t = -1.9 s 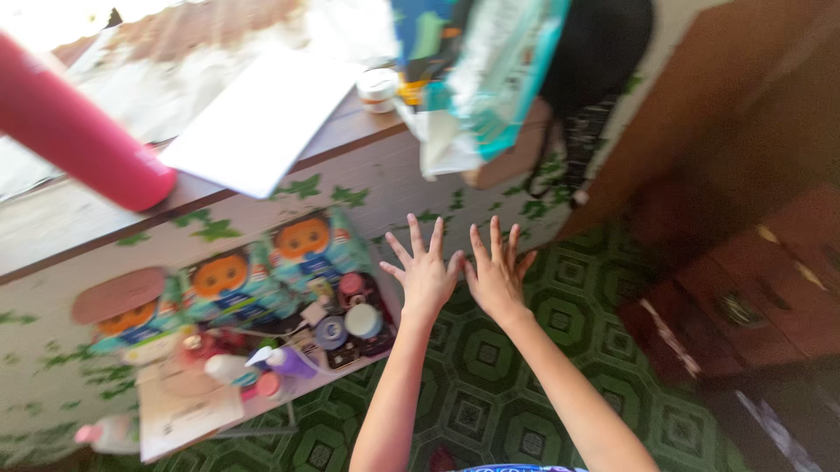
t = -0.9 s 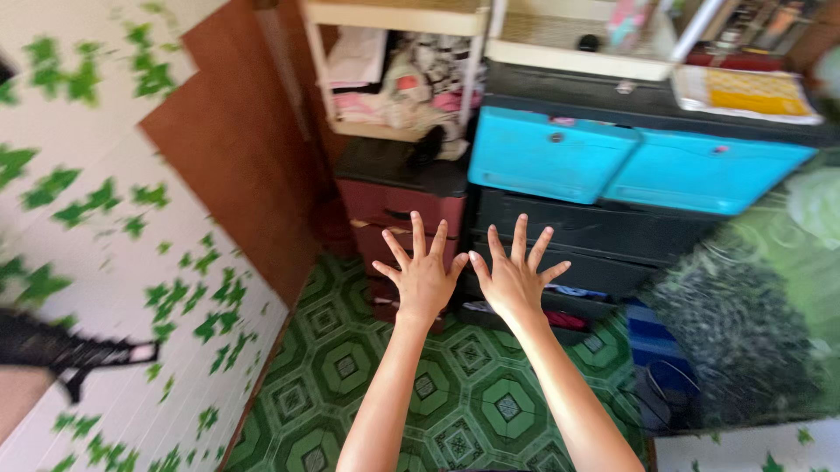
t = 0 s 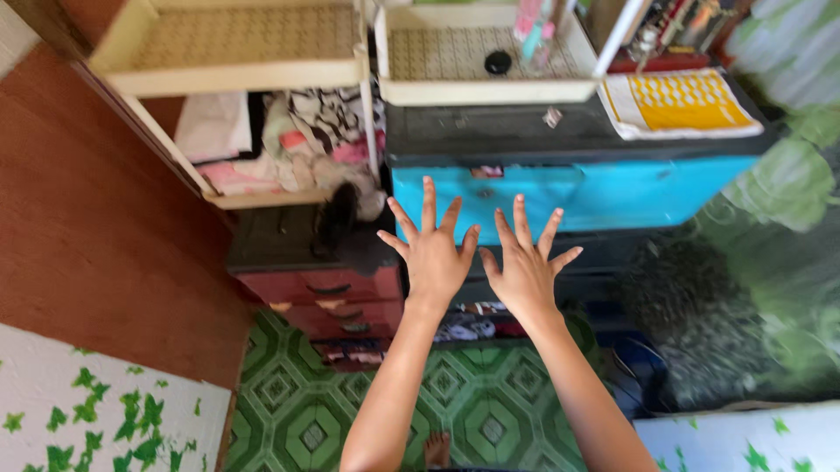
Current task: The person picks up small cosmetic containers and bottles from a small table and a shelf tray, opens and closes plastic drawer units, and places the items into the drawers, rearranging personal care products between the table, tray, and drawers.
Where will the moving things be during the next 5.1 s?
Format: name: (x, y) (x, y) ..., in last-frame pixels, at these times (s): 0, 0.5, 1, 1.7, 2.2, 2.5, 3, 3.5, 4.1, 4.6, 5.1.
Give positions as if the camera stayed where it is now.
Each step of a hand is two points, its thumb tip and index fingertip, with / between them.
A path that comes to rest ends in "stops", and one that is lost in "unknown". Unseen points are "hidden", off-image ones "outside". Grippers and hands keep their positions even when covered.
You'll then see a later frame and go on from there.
clear plastic cup with pink contents: (528, 18) (528, 18) (528, 18) (528, 18) (528, 18) (550, 23) (543, 34) outside (455, 140) (330, 326) outside
left hand: (477, 231)/(456, 202) (507, 180)/(497, 160) (570, 90)/(567, 64) (544, 75)/(540, 16) (525, 58)/(507, 11) (541, 47)/(520, 21) (535, 54)/(504, 20) (552, 9)/outside (456, 159)/(399, 134) (351, 312)/(274, 316) outside
right hand: (483, 257)/(499, 214) (545, 165)/(557, 134) (607, 85)/(599, 61) (557, 89)/(589, 40) (545, 59)/(534, 51) (555, 41)/(544, 45) (574, 33)/(552, 41) (556, 31)/outside (483, 195)/(469, 112) (355, 340)/(320, 281) outside

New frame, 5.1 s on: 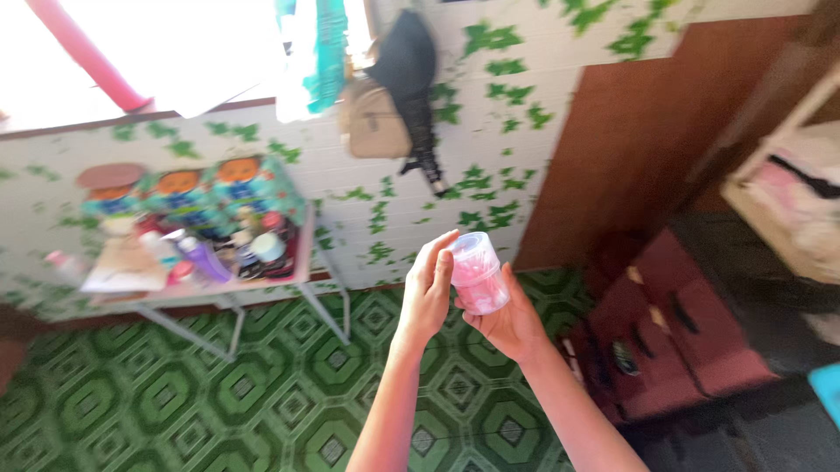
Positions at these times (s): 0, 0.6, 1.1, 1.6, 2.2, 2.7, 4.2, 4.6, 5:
clear plastic cup with pink contents: (478, 273) (302, 290) (211, 265) (66, 235) (17, 211) (127, 276) (111, 239) stops
left hand: (448, 248)/(454, 229) (322, 289)/(304, 260) (247, 269)/(209, 245) (150, 248)/(96, 227) (109, 235)/(62, 209) (177, 296)/(159, 274) (168, 268)/(150, 242) (167, 268)/(147, 242) (166, 266)/(157, 243)
right hand: (509, 265)/(471, 267) (357, 270)/(323, 278) (279, 260)/(251, 258) (199, 237)/(187, 256) (195, 213)/(193, 219) (220, 295)/(212, 303) (190, 268)/(185, 272) (195, 268)/(188, 272) (188, 260)/(179, 267)

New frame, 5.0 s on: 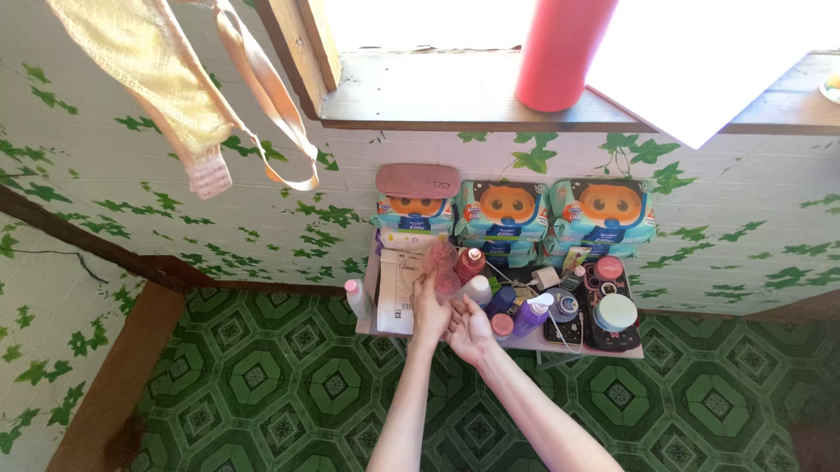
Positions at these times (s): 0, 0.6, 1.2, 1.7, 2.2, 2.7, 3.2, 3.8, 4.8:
left hand: (443, 301)/(434, 268) (445, 257)/(433, 240) (484, 246)/(472, 202) (630, 270)/(629, 218) outside outside outside unknown
right hand: (465, 296)/(449, 300) (458, 246)/(449, 239) (485, 255)/(493, 219) (645, 277)/(669, 240) outside outside unknown

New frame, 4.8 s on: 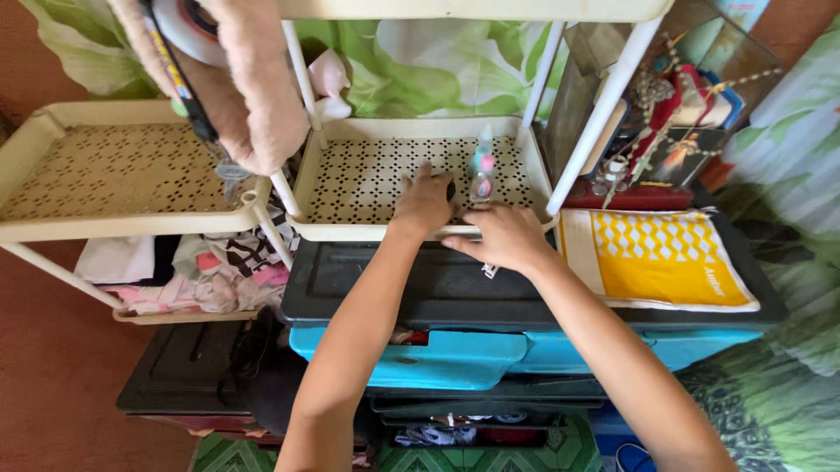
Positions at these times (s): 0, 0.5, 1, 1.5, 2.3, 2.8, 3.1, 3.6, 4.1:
small round black jar: (449, 190) (441, 178) (408, 194) (191, 415) outside hidden hidden hidden hidden
left hand: (454, 207)/(452, 172) (439, 191)/(437, 155) (386, 157)/(390, 151) (138, 420)/(156, 389) outside unknown
right hand: (449, 246)/(471, 230) (491, 183)/(496, 176) (427, 235)/(439, 174) (204, 415)/(192, 376) outside unknown

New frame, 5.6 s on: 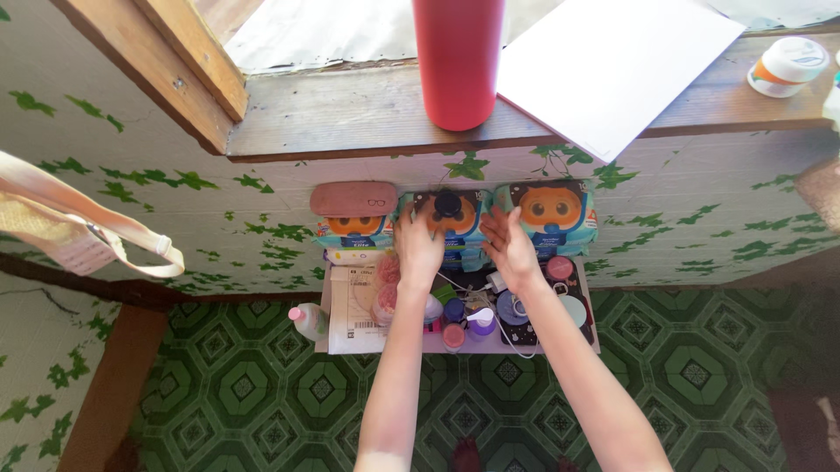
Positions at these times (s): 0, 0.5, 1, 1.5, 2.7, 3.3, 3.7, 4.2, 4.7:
left hand: (441, 230)/(430, 201) (530, 246)/(515, 213) (693, 311)/(687, 254) outside outside unknown
right hand: (517, 210)/(495, 208) (536, 259)/(557, 222) (694, 304)/(727, 268) outside outside unknown

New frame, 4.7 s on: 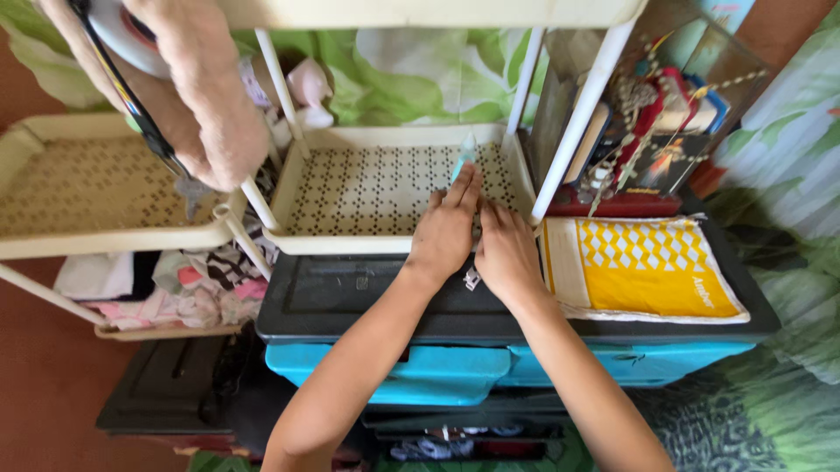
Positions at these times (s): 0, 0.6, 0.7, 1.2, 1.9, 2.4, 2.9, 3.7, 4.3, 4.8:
small clear bottle with pink cap: hidden hidden (493, 206) (491, 197) (487, 230) (244, 375) outside hidden hidden hidden
left hand: (466, 223)/(477, 171) (464, 216)/(468, 187) (473, 196)/(472, 175) (445, 200)/(463, 164) (446, 195)/(451, 199) (248, 328)/(248, 323) outside outside unknown
right hand: (488, 239)/(485, 200) (477, 225)/(489, 184) (480, 227)/(493, 177) (481, 211)/(491, 186) (507, 207)/(510, 193) (288, 352)/(283, 310) outside outside unknown

